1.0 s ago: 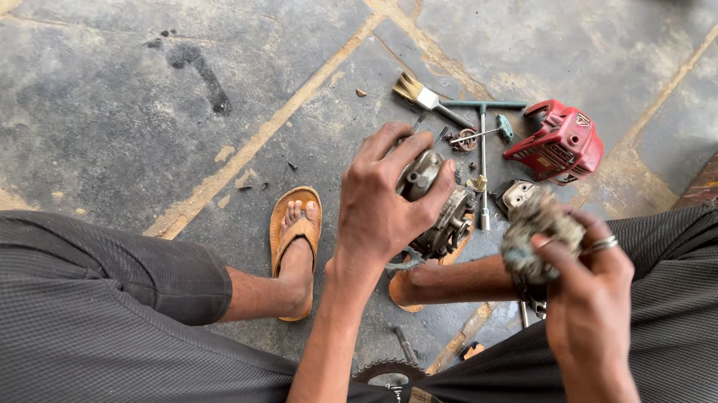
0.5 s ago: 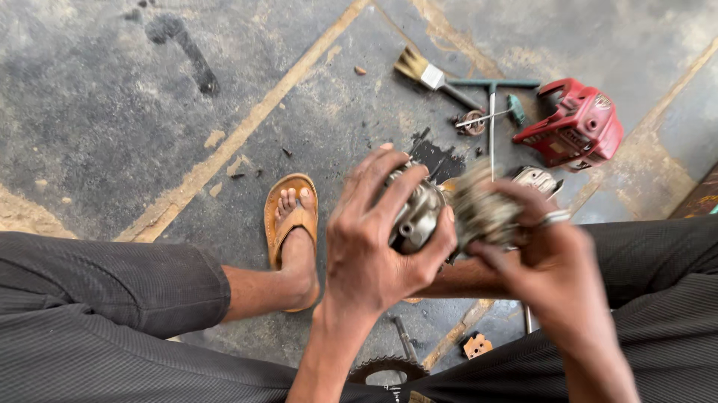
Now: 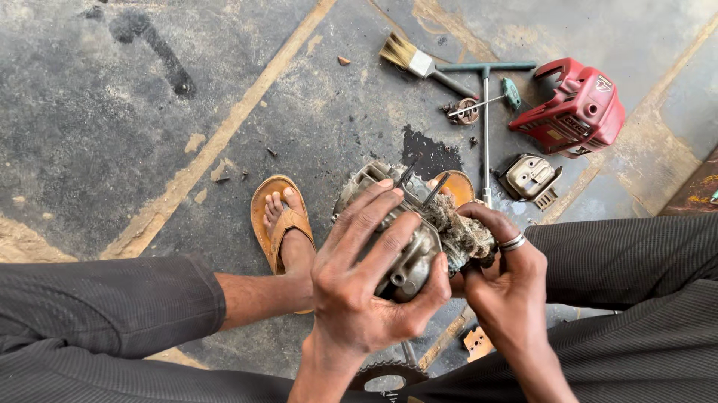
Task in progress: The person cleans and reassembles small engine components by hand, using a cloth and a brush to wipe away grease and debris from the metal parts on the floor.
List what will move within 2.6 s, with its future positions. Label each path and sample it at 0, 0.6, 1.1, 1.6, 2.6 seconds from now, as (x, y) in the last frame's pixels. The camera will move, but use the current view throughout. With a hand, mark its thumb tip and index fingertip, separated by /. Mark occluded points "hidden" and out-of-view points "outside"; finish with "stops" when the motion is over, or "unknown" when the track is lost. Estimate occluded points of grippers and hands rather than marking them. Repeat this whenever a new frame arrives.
small metal engine block: (395, 229) (396, 221) (396, 225) (392, 222) (381, 224)
dirty gray cleaning rag: (462, 233) (458, 221) (505, 212) (420, 269) (598, 202)
left hand: (440, 257)/(416, 213) (454, 277)/(428, 216) (445, 293)/(393, 200) (429, 273)/(397, 218) (442, 279)/(362, 212)
right hand: (474, 267)/(464, 208) (443, 238)/(460, 198) (491, 233)/(507, 188) (421, 297)/(410, 260) (616, 212)/(623, 172)

